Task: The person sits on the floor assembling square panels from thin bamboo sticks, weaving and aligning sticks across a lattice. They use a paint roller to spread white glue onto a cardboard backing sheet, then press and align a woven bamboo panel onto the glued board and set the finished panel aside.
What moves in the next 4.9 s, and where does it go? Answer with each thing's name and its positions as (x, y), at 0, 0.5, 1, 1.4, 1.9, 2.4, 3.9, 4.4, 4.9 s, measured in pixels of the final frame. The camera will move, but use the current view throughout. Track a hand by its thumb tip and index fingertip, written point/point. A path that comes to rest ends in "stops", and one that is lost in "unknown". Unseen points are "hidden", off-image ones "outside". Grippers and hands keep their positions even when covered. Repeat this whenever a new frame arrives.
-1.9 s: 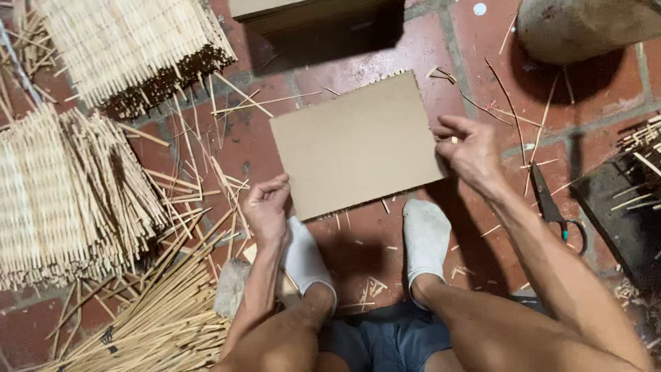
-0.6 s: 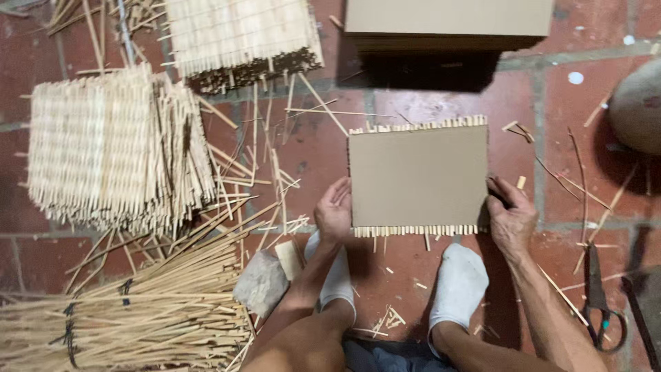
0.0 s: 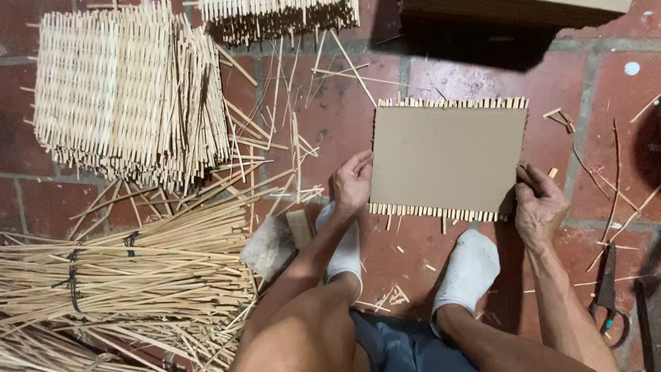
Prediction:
brown cardboard sheet: (447, 159) (445, 160) (450, 163) (453, 171) (505, 169) hidden hidden hidden hidden
woven bamboo panel: (442, 213) (438, 215) (441, 220) (445, 229) (520, 131) (485, 162) (455, 141) (359, 110) (392, 132)
left hand: (368, 166)/(368, 153) (373, 163)/(366, 149) (371, 161)/(366, 148) (377, 165)/(370, 151) (384, 169)/(390, 154) (351, 173)/(358, 157) (338, 163)/(335, 136) (266, 148)/(253, 125) (304, 163)/(292, 135)
right hand: (522, 184)/(530, 165) (521, 164)/(526, 163) (516, 170)/(517, 164) (518, 176)/(520, 173) (606, 191)/(613, 182) (635, 202)/(624, 185) (545, 180)/(570, 152) (460, 155)/(496, 106) (494, 130)/(499, 129)

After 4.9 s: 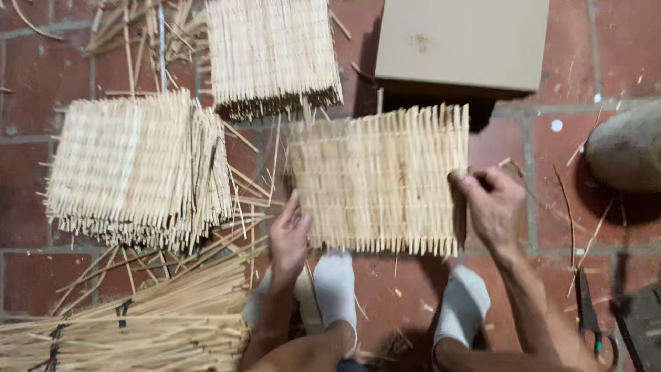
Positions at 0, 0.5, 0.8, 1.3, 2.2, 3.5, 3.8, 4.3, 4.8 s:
woven bamboo panel: (380, 183) (415, 200) (421, 201) (411, 198) (416, 204) stops
left hand: (307, 214)/(295, 191) (341, 218)/(333, 191) (348, 218)/(341, 190) (338, 220)/(333, 196) (346, 220)/(342, 203) (346, 229)/(349, 219) (347, 226)/(350, 219) (351, 228)/(351, 219) (354, 230)/(353, 219)
right hand: (460, 176)/(463, 175) (477, 193)/(486, 188) (478, 189)/(489, 189) (495, 228)/(490, 193) (473, 217)/(477, 208) (468, 245)/(475, 243) stops

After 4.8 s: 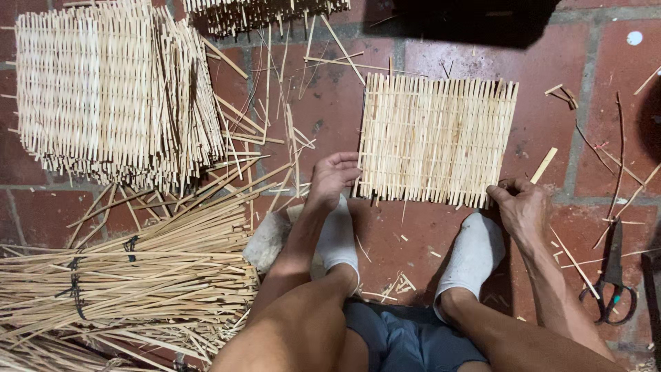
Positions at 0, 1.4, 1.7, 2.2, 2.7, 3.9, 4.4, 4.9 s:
woven bamboo panel: (436, 138) (435, 140) (434, 141) (433, 141) (434, 139) (434, 138) (423, 143) outside
left hand: (360, 170)/(360, 157) (362, 127)/(364, 114) (359, 130)/(362, 109) (365, 132)/(356, 113) (374, 131)/(370, 92) (366, 151)/(360, 135) (346, 150)/(347, 140) outside
right hand: (495, 191)/(500, 189) (495, 182)/(506, 164) (492, 181)/(504, 160) (511, 186)/(519, 169) (489, 160)/(508, 132) (497, 154)/(511, 131) (508, 152)/(506, 145) outside

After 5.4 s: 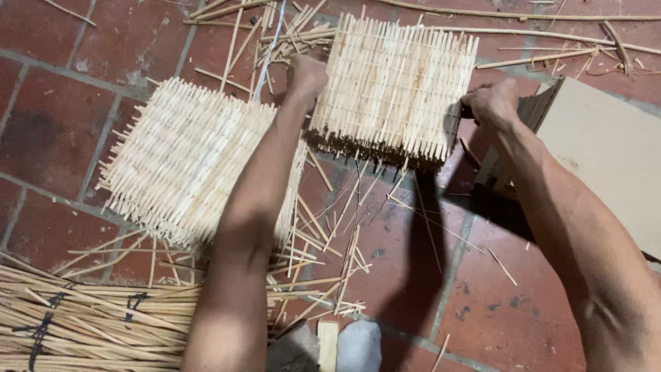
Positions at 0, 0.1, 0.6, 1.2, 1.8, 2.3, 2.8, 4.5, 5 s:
woven bamboo panel: (393, 88) (394, 89) (394, 93) (395, 94) (397, 94) (396, 103) (402, 129) stops
woven bamboo panel: (186, 160) (186, 160) (186, 160) (186, 160) (186, 160) (186, 160) (186, 160) (217, 155) (204, 154)
left hand: (317, 68)/(311, 68) (316, 65)/(312, 64) (316, 70)/(315, 61) (319, 76)/(316, 63) (375, 103)/(379, 91) (376, 110)/(372, 109) (399, 276)/(391, 273) (112, 156)/(98, 143) (152, 159)/(148, 139)
right hand: (463, 97)/(468, 98) (464, 99)/(468, 101) (465, 102)/(461, 104) (465, 111)/(460, 106) (429, 104)/(421, 94) (524, 227)/(506, 211) outside unknown

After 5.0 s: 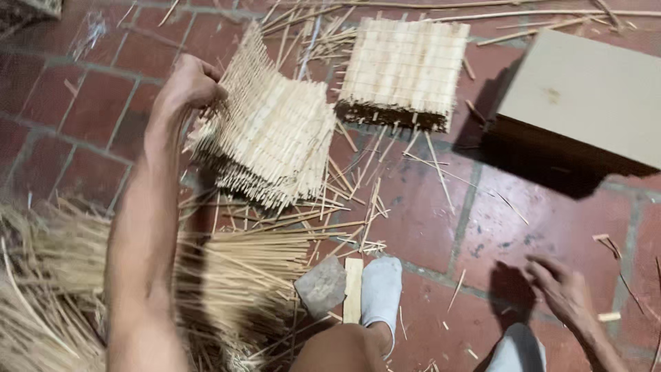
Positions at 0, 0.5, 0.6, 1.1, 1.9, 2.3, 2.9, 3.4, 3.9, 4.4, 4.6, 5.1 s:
woven bamboo panel: (258, 103) (438, 139) (448, 184) (473, 257) (476, 260) (477, 263) (482, 265) (482, 266) (484, 267) (488, 267) stops
short flat bamboo stick: (607, 317) (607, 317) (607, 317) (603, 335) (581, 225) (563, 220) (582, 210) (535, 205) (534, 202) (511, 193) (512, 193) (505, 195)
left hand: (226, 93)/(224, 82) (382, 158)/(384, 139) (392, 190)/(392, 175) (424, 258)/(421, 252) (516, 323)/(533, 286) (518, 321)/(534, 287) (520, 321)/(538, 286) (513, 308)/(527, 271) (512, 309)/(527, 271) (509, 301)/(514, 265) (506, 301)/(509, 267) (506, 300)/(507, 267)
right hand: (535, 266)/(532, 259) (522, 249)/(504, 233) (535, 258)/(517, 242) (583, 335)/(602, 339) (577, 227)/(576, 230) (564, 221)/(565, 218) (574, 211)/(578, 209) (537, 202)/(532, 204) (536, 197)/(535, 202) (512, 189)/(516, 188) (510, 193)/(510, 187) (508, 188)/(511, 182)

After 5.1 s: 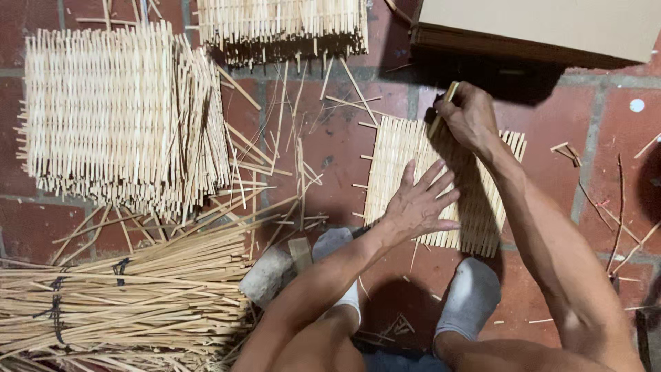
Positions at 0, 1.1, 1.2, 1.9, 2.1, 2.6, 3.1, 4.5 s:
short flat bamboo stick: (443, 109) (407, 102) (407, 103) (453, 96) (442, 105) (464, 99) (469, 121) (498, 241)
left hand: (457, 227)/(454, 191) (436, 217)/(431, 181) (428, 214)/(427, 177) (431, 216)/(433, 175) (442, 224)/(443, 181) (442, 225)/(446, 179) (456, 235)/(464, 188) (473, 236)/(482, 196)
right hand: (445, 98)/(448, 89) (410, 95)/(415, 95) (408, 99)/(411, 101) (453, 86)/(451, 91) (444, 94)/(443, 97) (467, 90)/(464, 91) (479, 112)/(477, 110) (501, 249)/(507, 236)

